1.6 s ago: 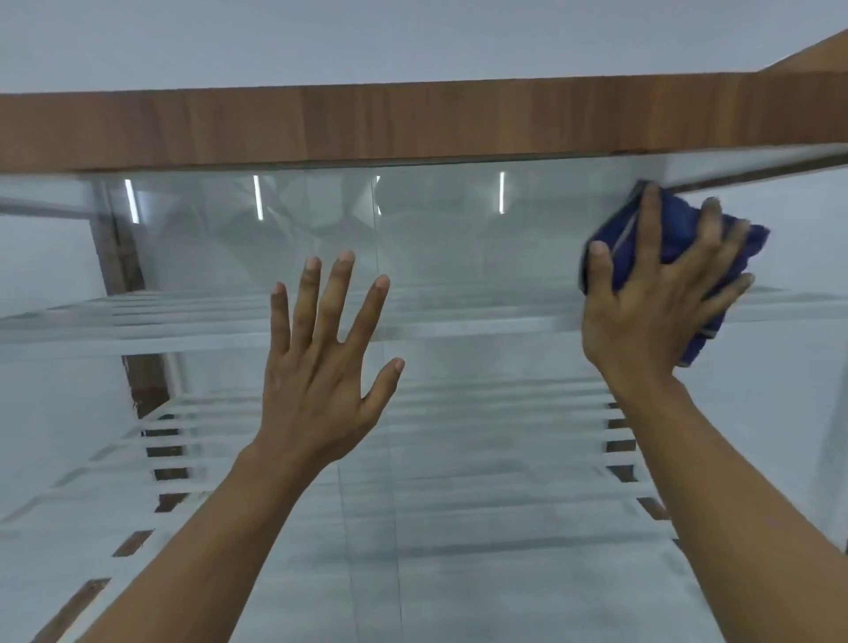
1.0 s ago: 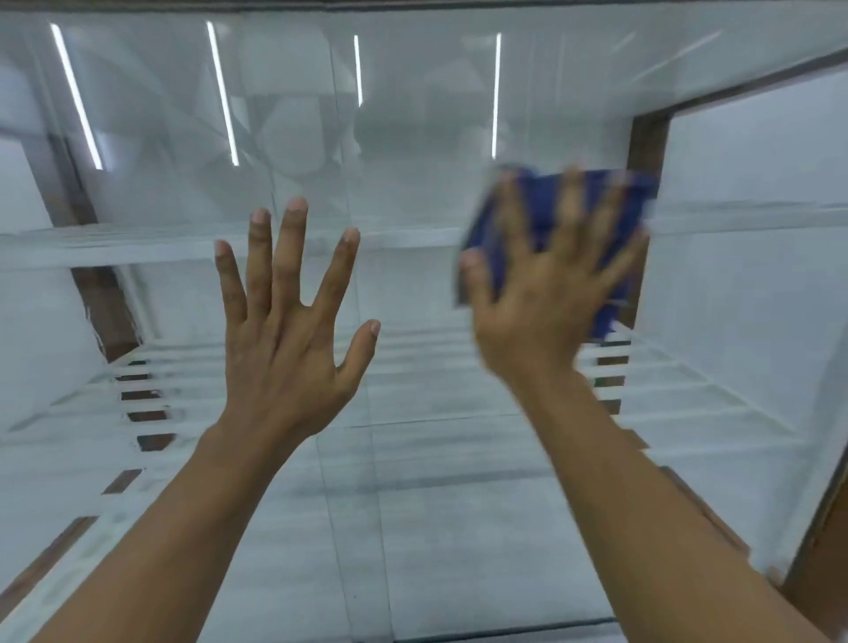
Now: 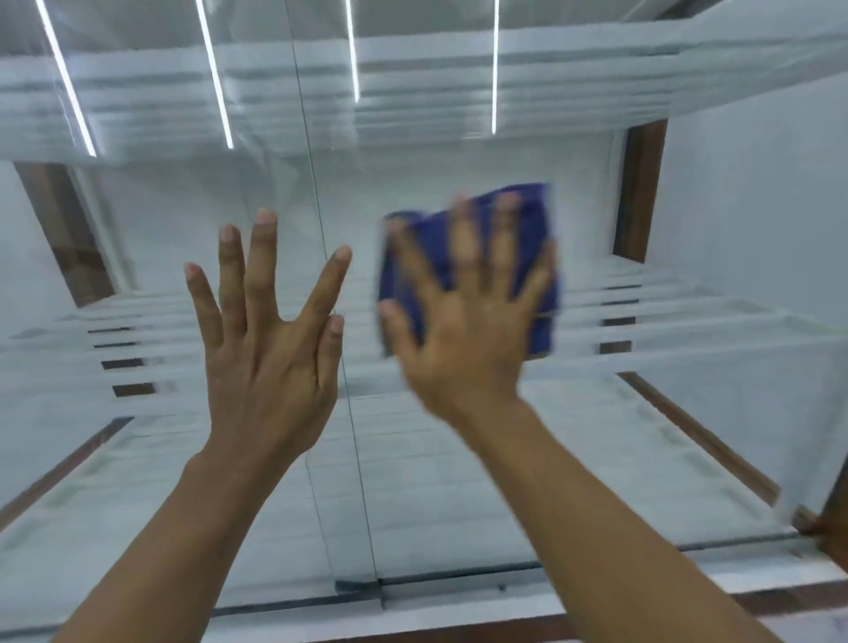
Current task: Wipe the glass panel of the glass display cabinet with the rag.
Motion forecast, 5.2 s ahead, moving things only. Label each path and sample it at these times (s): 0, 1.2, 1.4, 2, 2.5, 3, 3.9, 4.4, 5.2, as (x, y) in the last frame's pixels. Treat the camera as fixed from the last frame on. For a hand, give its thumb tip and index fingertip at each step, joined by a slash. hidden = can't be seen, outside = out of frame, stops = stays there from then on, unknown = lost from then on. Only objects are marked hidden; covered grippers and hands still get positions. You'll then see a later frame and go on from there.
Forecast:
blue folded rag: (469, 272) (553, 499) (485, 524) (756, 541) (692, 483) (750, 447) outside (822, 0) outside
left hand: (330, 302)/(330, 235) (373, 536)/(365, 486) (375, 539)/(367, 494) (449, 522)/(429, 475) (579, 502)/(565, 446) (577, 493)/(573, 439) (626, 310)/(632, 237) (566, 81)/outside outside
right hand: (393, 291)/(413, 216) (489, 501)/(519, 452) (423, 533)/(450, 484) (684, 538)/(747, 483) (623, 499)/(654, 444) (676, 454)/(721, 398) (823, 214)/outside (713, 2)/outside outside

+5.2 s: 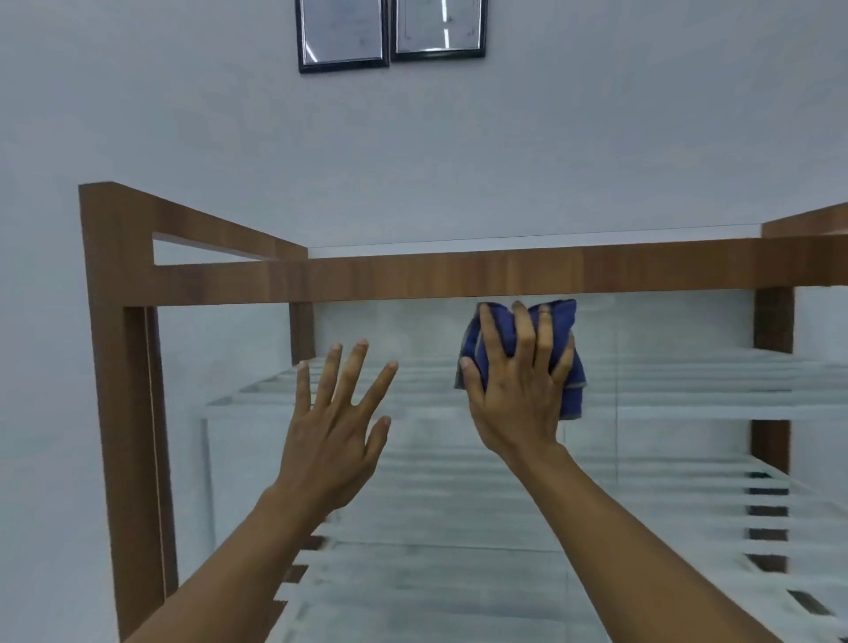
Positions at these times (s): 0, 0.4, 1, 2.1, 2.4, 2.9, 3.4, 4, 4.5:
blue folded rag: (522, 358) (575, 372) (529, 365) (400, 501) (549, 573) (549, 545) (563, 356) (390, 368) (288, 375)
left hand: (386, 417)/(387, 362) (328, 389)/(327, 339) (329, 382)/(327, 335) (342, 536)/(335, 487) (340, 549)/(335, 500) (327, 527)/(326, 474) (311, 385)/(311, 338) (192, 382)/(196, 334) (139, 405)/(119, 354)
right hand: (471, 354)/(494, 306) (514, 363)/(556, 316) (470, 347)/(520, 310) (351, 517)/(363, 468) (503, 547)/(541, 514) (502, 524)/(538, 483) (511, 341)/(551, 304) (345, 354)/(381, 314) (251, 357)/(288, 322)

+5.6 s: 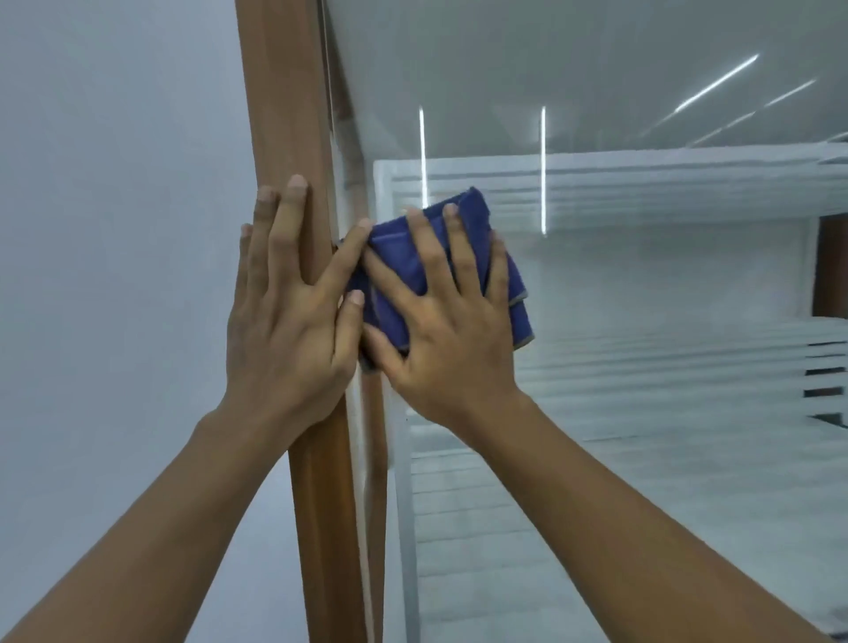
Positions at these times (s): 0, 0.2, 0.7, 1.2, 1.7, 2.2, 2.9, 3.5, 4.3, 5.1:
blue folded rag: (437, 278) (663, 324) (633, 470) (563, 601) outside outside (704, 562) outside (814, 379) (695, 126)
left hand: (354, 283)/(355, 211) (369, 375)/(365, 300) (382, 546)/(370, 470) outside/(372, 579) outside/(370, 616) outside/(442, 589) (649, 581)/(624, 506) (643, 521)/(648, 458) (642, 427)/(635, 351) (617, 154)/(601, 71)
right hand: (367, 317)/(375, 243) (580, 309)/(631, 246) (557, 453)/(607, 395) (485, 592)/(530, 530) outside/(423, 620) outside/(550, 612) (641, 598)/(653, 530) (784, 454)/(834, 393) (732, 404)/(759, 325) (624, 174)/(639, 82)

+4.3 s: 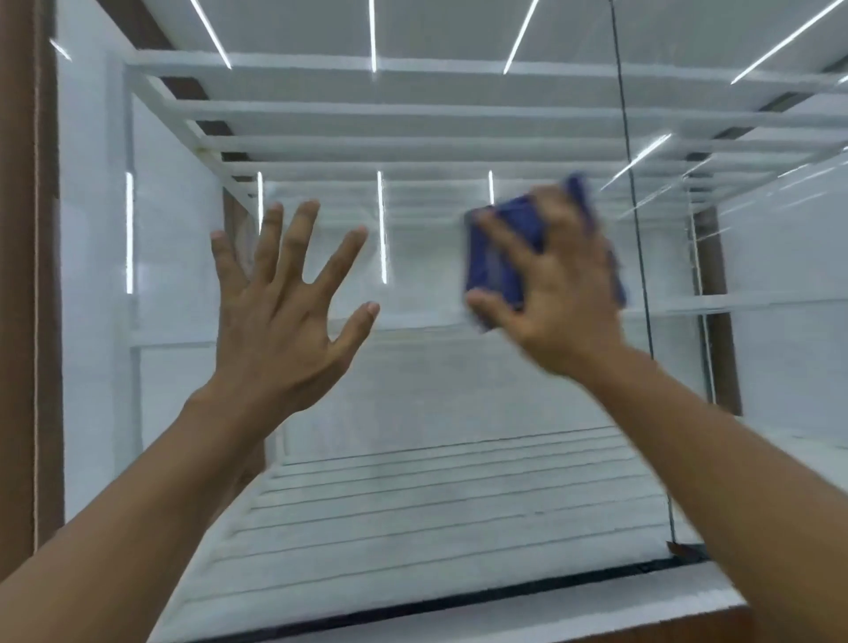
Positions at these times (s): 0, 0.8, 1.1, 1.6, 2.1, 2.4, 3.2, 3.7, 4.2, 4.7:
blue folded rag: (543, 255) (402, 27) outside outside outside outside outside (93, 29) (64, 33) (114, 75)
left hand: (369, 304)/(356, 224) (325, 44)/outside (311, 3)/outside outside outside outside (59, 46)/(93, 4) (151, 117)/(164, 81) (189, 159)/(196, 128) (178, 157)/(192, 127)
right hand: (475, 288)/(493, 209) (338, 65)/outside outside outside outside outside outside (141, 82)/(129, 22) (119, 60)/outside (143, 100)/(135, 39)

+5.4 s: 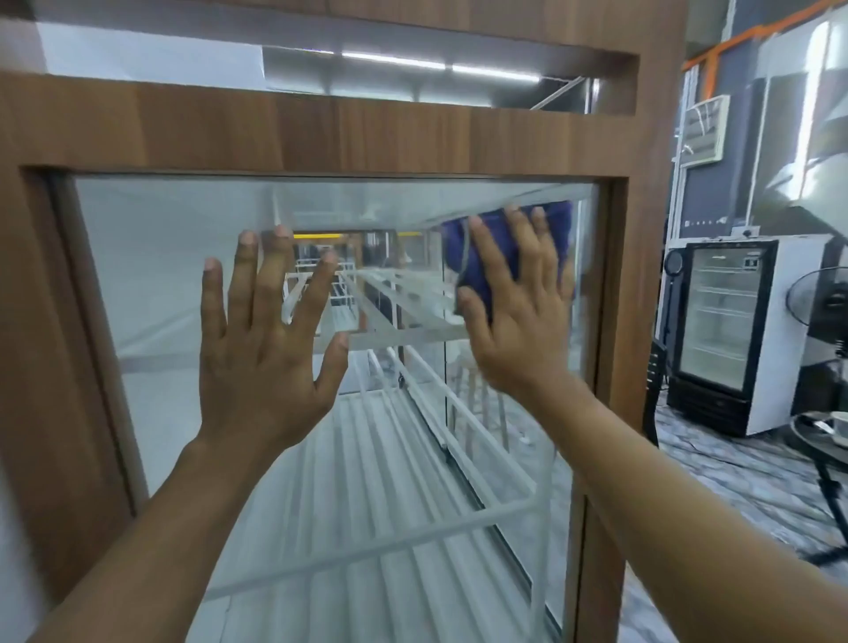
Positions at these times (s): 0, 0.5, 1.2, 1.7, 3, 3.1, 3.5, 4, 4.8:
blue folded rag: (510, 262) (571, 324) (409, 413) (450, 417) (553, 629) outside outside outside outside
left hand: (339, 322)/(318, 245) (347, 369)/(329, 297) (343, 452)/(319, 392) (343, 503)/(329, 449) outside outside outside outside outside
right hand: (467, 280)/(486, 217) (523, 326)/(559, 280) (364, 449)/(362, 392) (410, 449)/(410, 388) (511, 631)/(538, 587) outside/(485, 608) outside outside outside

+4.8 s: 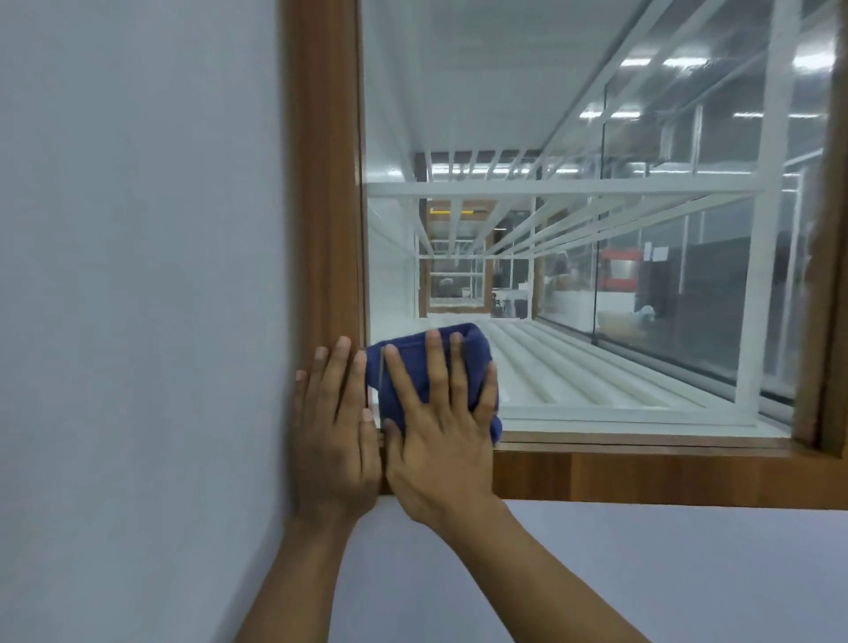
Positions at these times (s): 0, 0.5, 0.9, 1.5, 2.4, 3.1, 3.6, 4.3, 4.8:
blue folded rag: (435, 384) (442, 300) (521, 183) (445, 216) outside outside outside outside (581, 23)
left hand: (355, 402)/(348, 350) (353, 360)/(354, 299) (370, 304)/(356, 243) (377, 249)/(368, 188) outside outside outside outside (402, 101)/(387, 46)
right hand: (392, 414)/(403, 343) (396, 343)/(399, 266) (459, 202)/(488, 123) (386, 252)/(411, 168) (410, 15)/outside outside outside outside (508, 58)/outside

